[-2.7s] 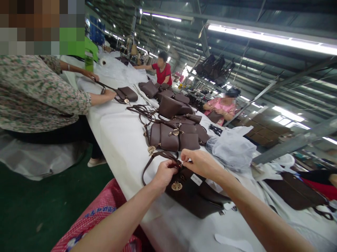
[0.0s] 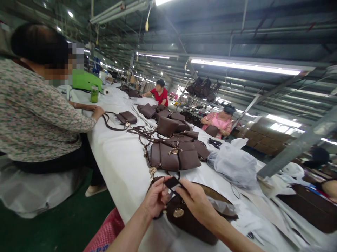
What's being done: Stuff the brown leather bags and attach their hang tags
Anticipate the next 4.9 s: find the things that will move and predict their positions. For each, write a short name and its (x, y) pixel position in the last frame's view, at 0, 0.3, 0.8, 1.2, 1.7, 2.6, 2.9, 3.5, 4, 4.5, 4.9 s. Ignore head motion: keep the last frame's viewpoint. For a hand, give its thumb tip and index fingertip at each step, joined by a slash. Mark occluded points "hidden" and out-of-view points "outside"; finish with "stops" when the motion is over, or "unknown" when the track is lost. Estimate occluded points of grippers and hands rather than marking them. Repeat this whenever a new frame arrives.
brown leather handbag with gold charm: (196, 217) (198, 214) (207, 215) (211, 221) (209, 218) (209, 221) (218, 214) (214, 214) (221, 225) (197, 204) (198, 205)
black hang tag with white label: (172, 184) (167, 180) (166, 183) (169, 189) (146, 203) (169, 224) hidden hidden hidden hidden (159, 200)
left hand: (167, 183)/(166, 181) (163, 178)/(163, 176) (164, 180)/(168, 177) (163, 193)/(165, 182) (139, 201)/(136, 203) (174, 143)/(174, 144) (219, 152)/(217, 145) (190, 141)/(187, 148) (217, 162)/(207, 166) (184, 143)/(183, 146) (184, 139)/(183, 143)
right hand: (177, 188)/(176, 192) (176, 182)/(170, 181) (175, 187)/(173, 189) (179, 188)/(177, 189) (189, 198)/(184, 184) (202, 183)/(197, 169) (202, 153)/(199, 140) (297, 201)/(279, 188) (222, 158)/(214, 158) (224, 179)/(216, 179) (194, 179)/(191, 182)

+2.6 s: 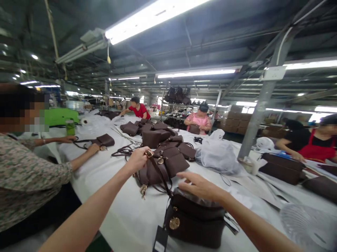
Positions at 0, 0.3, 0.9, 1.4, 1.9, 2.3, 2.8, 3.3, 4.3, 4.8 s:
brown leather handbag with gold charm: (195, 220) (195, 210) (195, 212) (198, 219) (180, 208) (182, 209) (164, 206) (164, 202) (174, 213) (177, 208)
black hang tag with white label: (160, 240) hidden hidden hidden hidden (146, 218) hidden hidden (139, 232) (150, 234)
left hand: (151, 156)/(152, 157) (180, 154)/(180, 148) (158, 151)/(159, 158) (180, 164)/(177, 169) (159, 154)/(158, 156) (159, 150)/(159, 153) (163, 151)/(163, 156) (159, 152)/(157, 161) (178, 172)/(176, 165) (181, 180)/(179, 176)
right hand: (182, 186)/(177, 174) (175, 158)/(170, 146) (253, 174)/(241, 167) (190, 157)/(185, 159) (197, 175)/(192, 178) (174, 184)/(173, 188) (192, 166)/(194, 173) (192, 154)/(191, 157) (176, 165)/(175, 158) (178, 163)/(177, 163)

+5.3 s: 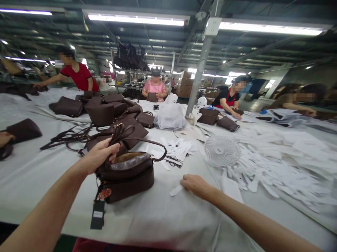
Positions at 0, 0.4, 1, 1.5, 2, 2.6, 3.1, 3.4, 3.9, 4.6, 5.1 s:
brown leather handbag with gold charm: (128, 178) (128, 180) (127, 179) (128, 177) (126, 178) (126, 178) (124, 179) (122, 183) (118, 186) (119, 192) (119, 183)
black hang tag with white label: (98, 215) (97, 219) (96, 219) (98, 213) (94, 215) (95, 216) (90, 219) (80, 228) (80, 229) (81, 230) (84, 216)
white paper strip with rounded end: (180, 188) (184, 181) (184, 173) (184, 176) (184, 176) hidden hidden hidden hidden hidden hidden
white serrated paper tie strip: hidden hidden hidden hidden (177, 170) (188, 180) (184, 174) (163, 167) (128, 159) (120, 179) (127, 159)
left hand: (123, 147)/(116, 147) (120, 146)/(115, 147) (120, 144)/(114, 147) (118, 144)/(114, 147) (117, 145)/(112, 148) (118, 146)/(112, 148) (117, 144)/(111, 147) (114, 144)/(111, 148) (113, 142)/(113, 146) (115, 149)/(113, 146) (110, 147)/(112, 143)
right hand: (189, 183)/(186, 187) (182, 178)/(182, 181) (180, 170)/(184, 172) (176, 164)/(174, 165) (178, 173)/(179, 178) (194, 178)/(199, 182) (184, 172)/(188, 185) (163, 170)/(165, 183) (131, 168)/(132, 179) (107, 175)/(119, 171) (114, 153)/(118, 156)

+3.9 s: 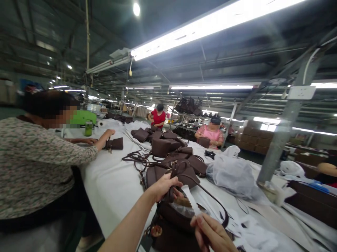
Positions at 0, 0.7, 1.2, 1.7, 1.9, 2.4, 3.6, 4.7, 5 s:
brown leather handbag with gold charm: (176, 228) (178, 236) (180, 225) (175, 221) (173, 223) (180, 226) (183, 230) (185, 230) (185, 227)
black hang tag with white label: (147, 248) (145, 249) (149, 236) hidden hidden hidden hidden (149, 249) (149, 250)
white serrated paper tie strip: (193, 204) (186, 221) (190, 202) (175, 174) (175, 175) (176, 175) (182, 181) (188, 191) (187, 191)
left hand: (181, 178)/(177, 180) (182, 186)/(179, 181) (177, 181)/(179, 178) (173, 191)/(184, 169) (175, 193)/(181, 167) (179, 184)/(184, 176) (179, 187)/(183, 175) (183, 195)/(191, 188) (180, 195)/(187, 187)
right hand: (198, 216)/(191, 230) (178, 209)/(183, 211) (180, 189)/(182, 194) (178, 183)/(180, 187) (179, 178)/(182, 187) (177, 172)/(181, 184) (182, 181)/(185, 187) (185, 182)/(185, 187) (189, 188)/(187, 187)

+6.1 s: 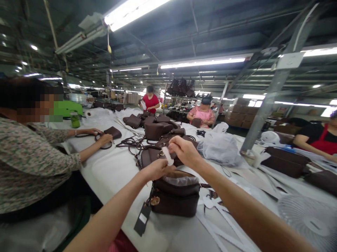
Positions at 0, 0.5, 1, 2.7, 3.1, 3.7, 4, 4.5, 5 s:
brown leather handbag with gold charm: (176, 196) (181, 193) (181, 188) (182, 190) stops
black hang tag with white label: (142, 219) (147, 209) (151, 201) hidden (151, 209) (153, 206) (152, 207) (154, 207) (156, 206)
white serrated paper tie strip: (168, 156) (175, 156) (179, 161) hidden hidden hidden hidden hidden hidden
left hand: (177, 169)/(169, 175) (179, 189)/(184, 185) (180, 195)/(183, 195) (179, 208)/(176, 197) (176, 198)/(176, 191) (178, 174)/(178, 169) (173, 170)/(175, 169) (167, 167)/(171, 160) (194, 186)/(197, 187)
right hand: (171, 147)/(168, 145) (178, 165)/(183, 169) (188, 175)/(184, 175) unknown

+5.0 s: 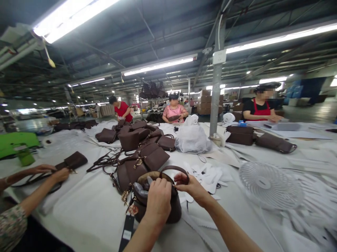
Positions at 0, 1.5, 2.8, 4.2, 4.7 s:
brown leather handbag with gold charm: (157, 202) (153, 210) (168, 209) (164, 218) (162, 223)
black hang tag with white label: (127, 234) (122, 237) outside outside outside
right hand: (176, 188)/(176, 181) (162, 201)/(163, 197) (185, 192)/(184, 188) (158, 206)/(156, 214) (161, 200)/(155, 201)

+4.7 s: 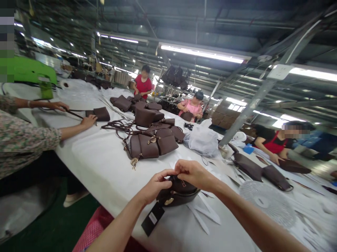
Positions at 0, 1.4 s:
brown leather handbag with gold charm: (178, 192) (184, 187)
left hand: (173, 184)/(178, 174) (178, 184)/(184, 184)
right hand: (181, 176)/(177, 174) (190, 185)/(189, 182)

